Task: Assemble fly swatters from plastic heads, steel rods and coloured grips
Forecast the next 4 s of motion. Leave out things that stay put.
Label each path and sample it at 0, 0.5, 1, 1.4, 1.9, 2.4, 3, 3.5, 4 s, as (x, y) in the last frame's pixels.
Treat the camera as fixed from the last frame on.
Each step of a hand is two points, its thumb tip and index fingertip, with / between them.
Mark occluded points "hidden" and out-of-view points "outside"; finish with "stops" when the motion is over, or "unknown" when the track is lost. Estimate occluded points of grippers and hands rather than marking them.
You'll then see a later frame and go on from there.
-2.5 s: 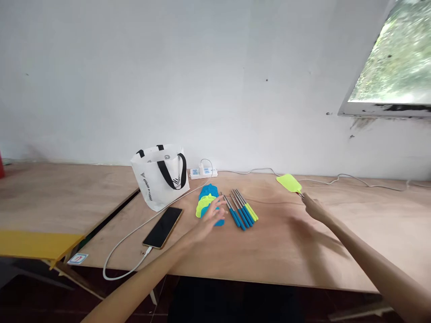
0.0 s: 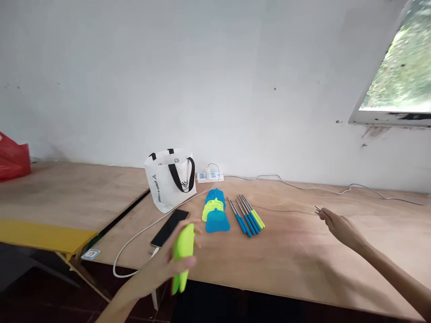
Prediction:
stack of yellow, green and red swatter heads: (182, 257) (228, 224) (229, 236) (224, 239) (222, 239) (216, 249) (217, 243) (214, 226) (214, 226)
bunch of steel rods with red, yellow and green grips: (287, 235) (288, 225) (264, 214) stops
left hand: (183, 255)/(196, 224) (235, 243)/(233, 217) (235, 255)/(231, 227) (218, 232)/(208, 215) (215, 225)/(208, 212) (206, 227)/(205, 219) (213, 220)/(212, 216) (211, 212)/(215, 206) (213, 204)/(211, 196)

